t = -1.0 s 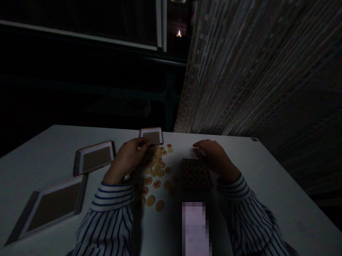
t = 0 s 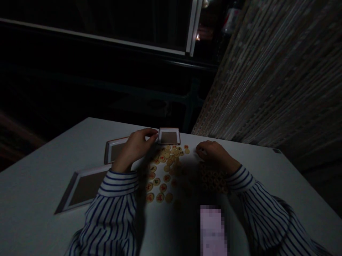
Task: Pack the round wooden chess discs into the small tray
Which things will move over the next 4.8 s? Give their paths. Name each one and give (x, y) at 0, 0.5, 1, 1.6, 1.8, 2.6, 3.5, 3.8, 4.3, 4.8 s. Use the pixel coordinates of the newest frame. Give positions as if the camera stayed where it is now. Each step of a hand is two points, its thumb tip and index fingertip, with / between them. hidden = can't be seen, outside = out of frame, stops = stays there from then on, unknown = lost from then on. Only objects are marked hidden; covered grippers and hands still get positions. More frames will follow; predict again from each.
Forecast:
round wooden chess disc: hidden hidden hidden hidden hidden (186, 148) (206, 157) (213, 157) (217, 159) (216, 158)
left hand: (157, 135)/(158, 133) (171, 146)/(175, 146) (166, 143)/(170, 143) (161, 141)/(164, 141) (162, 141)/(164, 140) (167, 138)/(169, 137) (198, 152)/(197, 152) (214, 157)/(212, 160) (215, 159)/(216, 159) (215, 158)/(216, 158)
right hand: (198, 152)/(197, 150) (191, 154)/(190, 152) (182, 155)/(183, 152) (180, 155)/(182, 152) (181, 155)/(182, 153) (188, 153)/(188, 149) (208, 161)/(209, 157) (216, 164)/(215, 158) (218, 166)/(218, 160) (220, 167)/(217, 161)

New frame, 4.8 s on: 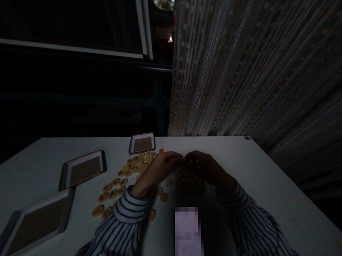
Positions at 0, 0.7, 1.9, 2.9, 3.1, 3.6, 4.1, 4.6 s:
left hand: (182, 159)/(185, 159) (184, 163)/(186, 162) (181, 161)/(181, 157) (174, 160)/(177, 159) (174, 162)/(177, 159) (173, 165)/(176, 161) stops
right hand: (188, 167)/(185, 161) (186, 168)/(183, 163) (186, 167)/(183, 160) (189, 167)/(187, 164) (188, 168)/(188, 167) (189, 169)/(188, 169) stops

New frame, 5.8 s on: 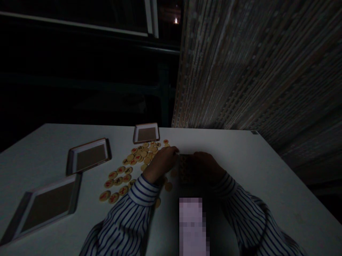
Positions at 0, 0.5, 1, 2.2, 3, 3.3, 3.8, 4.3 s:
left hand: (176, 154)/(179, 152) (177, 154)/(179, 151) (177, 153)/(178, 151) (176, 153)/(178, 151) (175, 150)/(176, 152) (174, 149)/(176, 152) (171, 145)/(174, 147) (140, 143)/(143, 142)
right hand: (193, 162)/(191, 162) (193, 162)/(191, 162) (200, 159)/(199, 160) (195, 165)/(194, 164) (198, 160)/(197, 159) (194, 164)/(192, 162) (197, 154)/(194, 152) (187, 153)/(184, 151)

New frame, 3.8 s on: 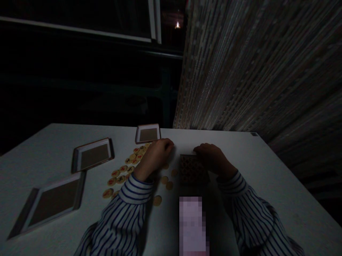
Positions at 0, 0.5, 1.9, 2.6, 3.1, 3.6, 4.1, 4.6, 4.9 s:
round wooden chess disc with red character: hidden hidden hidden (116, 156) (123, 154) (119, 159) stops
left hand: (173, 145)/(175, 147) (143, 142)/(146, 141) (113, 163)/(116, 154) (117, 160)/(117, 153) (107, 161)/(108, 153) (100, 161)/(102, 155) (99, 162)/(103, 156) (106, 164)/(112, 159) (108, 165)/(114, 158)
right hand: (198, 154)/(195, 152) (188, 153)/(185, 151) (133, 161)/(133, 158) (118, 153)/(118, 157) (123, 154)/(123, 153) (121, 158)/(119, 159) (120, 159)/(120, 159) (125, 164)/(125, 159) (126, 164)/(129, 162)

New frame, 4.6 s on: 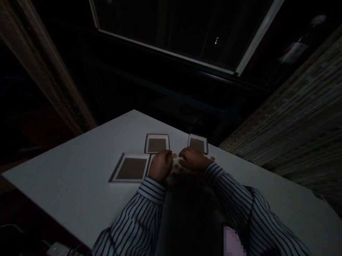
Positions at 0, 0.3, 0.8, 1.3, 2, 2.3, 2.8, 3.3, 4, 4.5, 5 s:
round wooden chess disc with dark character: (181, 161) (181, 161) (181, 156) (183, 156) (196, 164) (208, 171) (224, 180) (241, 180) (252, 178) stops
left hand: (170, 155)/(173, 153) (171, 156)/(174, 153) (173, 154)/(173, 151) (182, 156)/(181, 154) (196, 164)/(194, 160) (209, 172)/(207, 167) (228, 184)/(223, 177) (244, 178)/(240, 178) (254, 180)/(248, 177) (255, 182)/(251, 177) (256, 179)/(252, 177)
right hand: (181, 161)/(179, 157) (181, 162)/(181, 160) (181, 159)/(181, 157) (182, 161)/(181, 155) (198, 170)/(195, 161) (209, 177)/(206, 168) (225, 188)/(222, 179) (241, 186)/(237, 178) (260, 187)/(251, 178) (260, 184)/(254, 178) (262, 184)/(254, 178)

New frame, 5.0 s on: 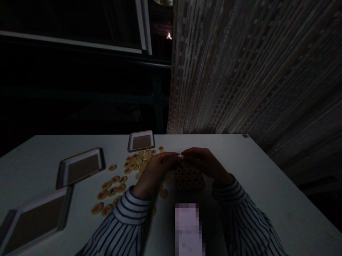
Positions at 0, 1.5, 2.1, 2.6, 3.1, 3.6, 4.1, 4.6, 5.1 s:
left hand: (179, 158)/(182, 155) (178, 157)/(178, 154) (179, 160)/(178, 153) (180, 159)/(177, 156) (178, 157)/(178, 155) (179, 157)/(178, 155) (178, 158)/(177, 155) (173, 163)/(174, 160) (174, 166)/(175, 160)
right hand: (186, 159)/(181, 156) (185, 158)/(181, 153) (184, 158)/(181, 154) (183, 162)/(178, 155) (184, 163)/(178, 153) (182, 165)/(177, 155) (186, 164)/(182, 155) (194, 164)/(190, 160) (193, 166)/(193, 165)

